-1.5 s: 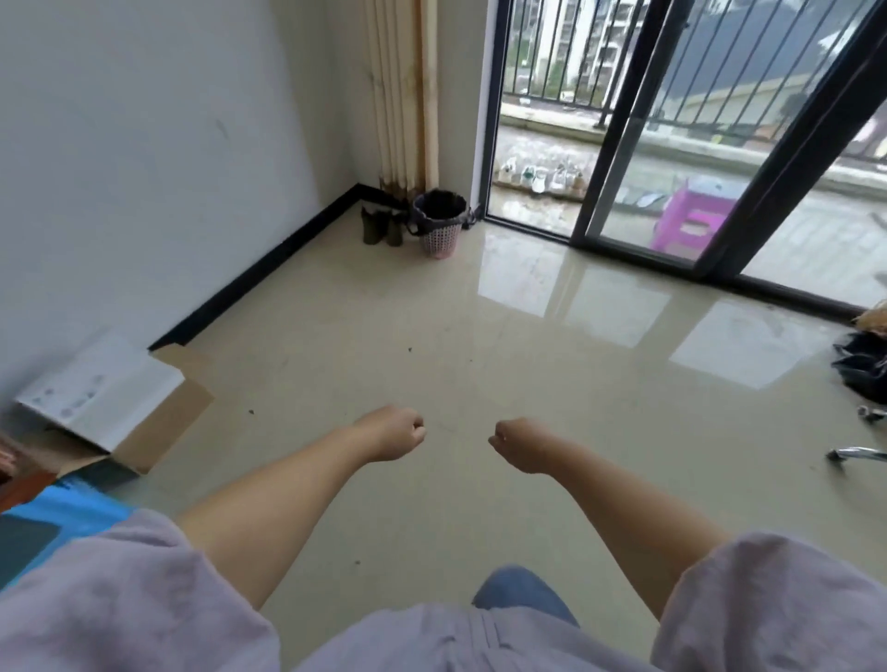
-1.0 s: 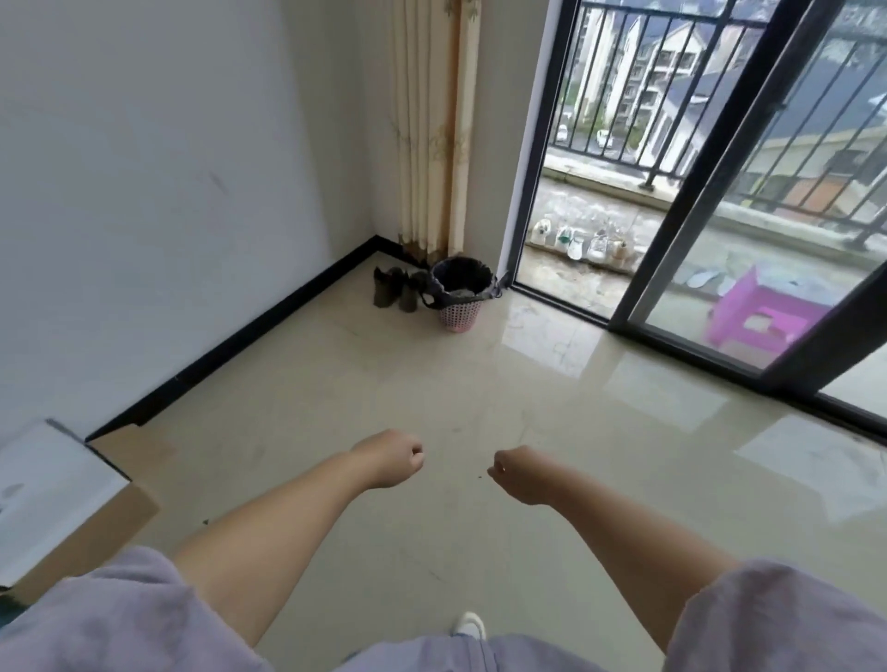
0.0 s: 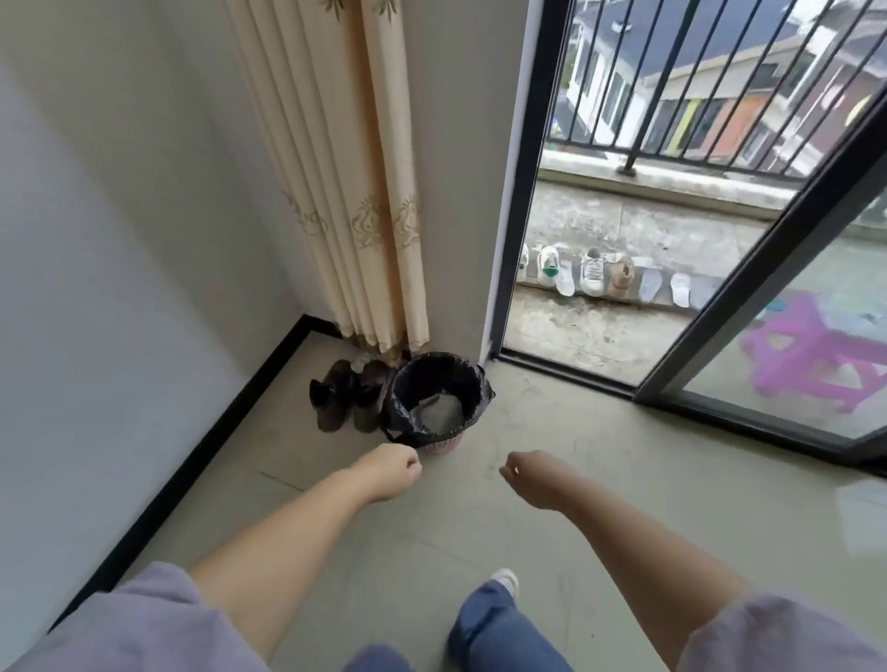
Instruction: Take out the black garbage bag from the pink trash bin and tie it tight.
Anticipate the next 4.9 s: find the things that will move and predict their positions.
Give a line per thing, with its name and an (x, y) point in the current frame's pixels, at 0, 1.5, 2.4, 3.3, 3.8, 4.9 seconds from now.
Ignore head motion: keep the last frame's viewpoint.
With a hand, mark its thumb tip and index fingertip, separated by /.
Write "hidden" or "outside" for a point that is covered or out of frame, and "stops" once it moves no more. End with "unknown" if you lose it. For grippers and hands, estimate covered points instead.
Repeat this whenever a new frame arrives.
black garbage bag: (435, 396) (440, 405) (437, 406) (452, 399) (442, 407) (449, 410)
left hand: (415, 464)/(413, 479) (398, 391)/(404, 404) (435, 381)/(445, 379) (407, 372)/(411, 368) (439, 389)/(449, 388) (415, 375)/(410, 361)
right hand: (505, 464)/(519, 473) (484, 394)/(478, 400) (457, 379)/(446, 370) (483, 387)/(475, 385) (447, 399)/(445, 387) (455, 392)/(455, 397)

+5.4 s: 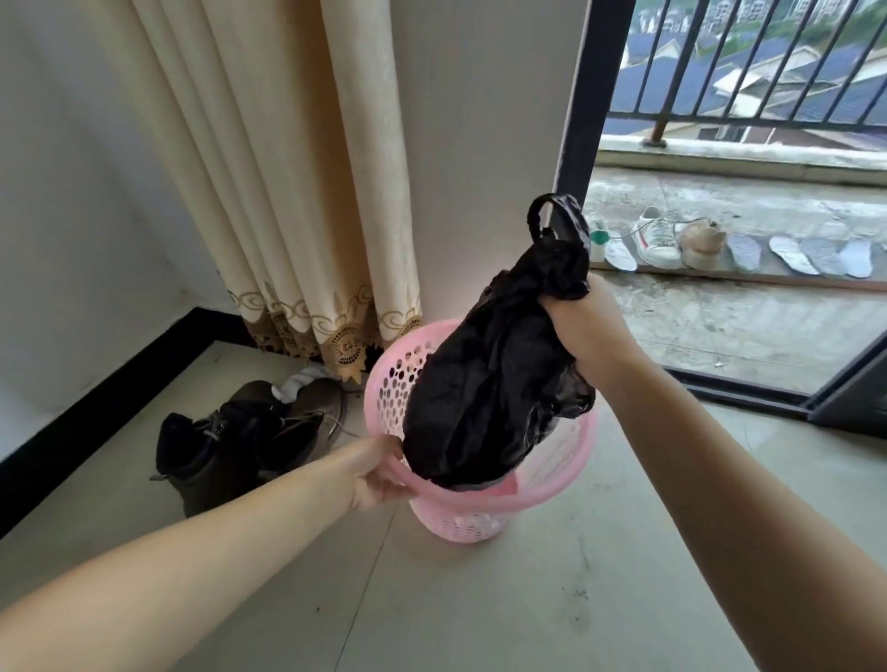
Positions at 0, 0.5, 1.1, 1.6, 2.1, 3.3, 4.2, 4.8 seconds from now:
black garbage bag: (496, 374) (647, 320) (575, 520) (583, 500) (573, 501) (634, 543) (589, 562) (562, 563)
pink perforated trash bin: (471, 436) (416, 383) (408, 371) stops
left hand: (400, 464)/(408, 448) (394, 421)/(386, 411) (584, 434)/(567, 432) (560, 381)/(569, 389) (601, 387)/(607, 402) (681, 406)/(719, 421) (593, 422)/(603, 424) (542, 462)/(516, 473)
right hand: (543, 295)/(529, 299) (707, 235)/(687, 222) (541, 452)/(546, 423) (671, 447)/(661, 425) (649, 406)/(634, 396) (604, 432)/(610, 428) (622, 431)/(628, 440) (674, 424)/(665, 447)

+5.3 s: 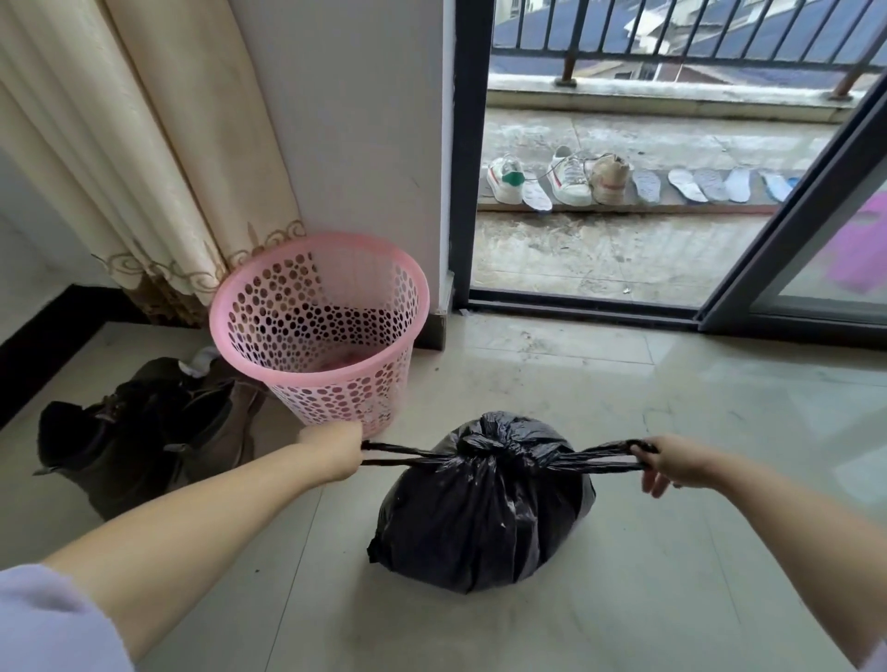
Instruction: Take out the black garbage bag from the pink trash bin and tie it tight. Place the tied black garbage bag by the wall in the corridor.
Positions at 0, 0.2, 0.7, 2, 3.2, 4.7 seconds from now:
black garbage bag: (482, 504) (479, 494) (472, 448) (481, 483) hidden hidden
left hand: (350, 446)/(349, 442) (403, 405)/(408, 410) (460, 433)/(423, 426) (473, 380)/(482, 392) unknown
right hand: (630, 449)/(634, 470) (596, 353)/(591, 361) (562, 355)/(571, 311) (507, 366)/(511, 379) outside unknown

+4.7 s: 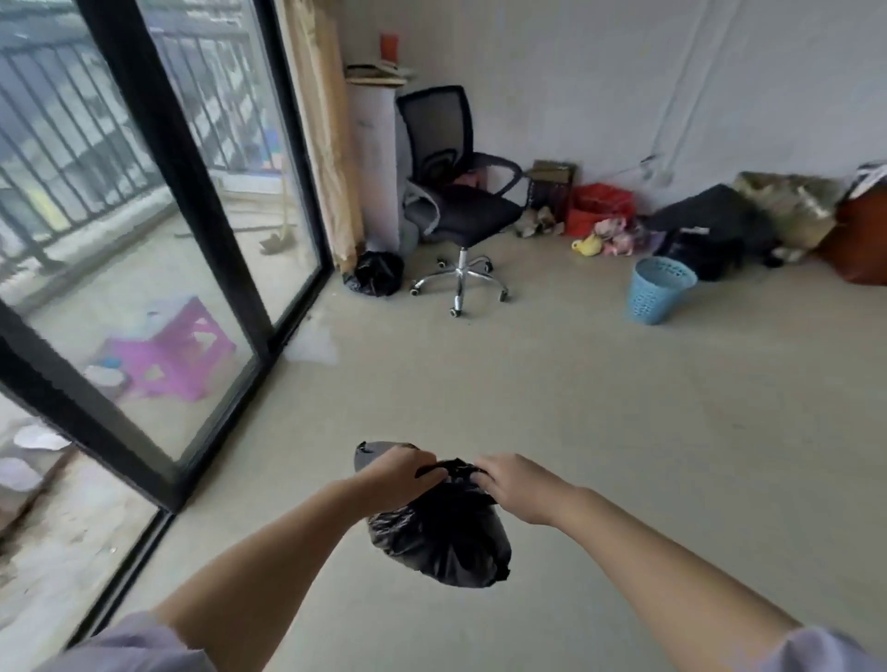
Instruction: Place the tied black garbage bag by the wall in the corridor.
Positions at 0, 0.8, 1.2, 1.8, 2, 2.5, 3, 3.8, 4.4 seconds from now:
black garbage bag: (441, 527) outside outside outside outside outside outside outside outside
left hand: (448, 465)/(429, 481) outside outside outside outside outside outside outside outside
right hand: (471, 473)/(483, 485) outside outside outside outside outside outside outside outside

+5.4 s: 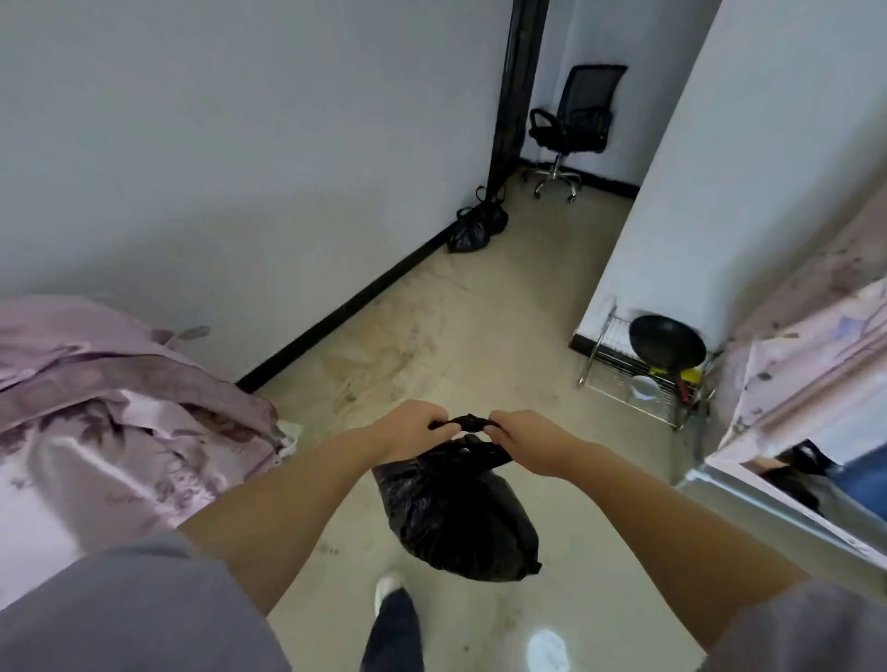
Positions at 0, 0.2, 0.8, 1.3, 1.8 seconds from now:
black garbage bag: (456, 509) (440, 397) (470, 237) (482, 183) (473, 151)
left hand: (458, 423)/(434, 438) (454, 333)/(438, 347) (477, 203)/(466, 204) (481, 160)/(473, 163) (470, 136)/(467, 144)
right hand: (485, 424)/(498, 438) (476, 334)/(485, 345) (490, 205)/(495, 212) (494, 159)/(498, 166) (481, 132)/(485, 136)

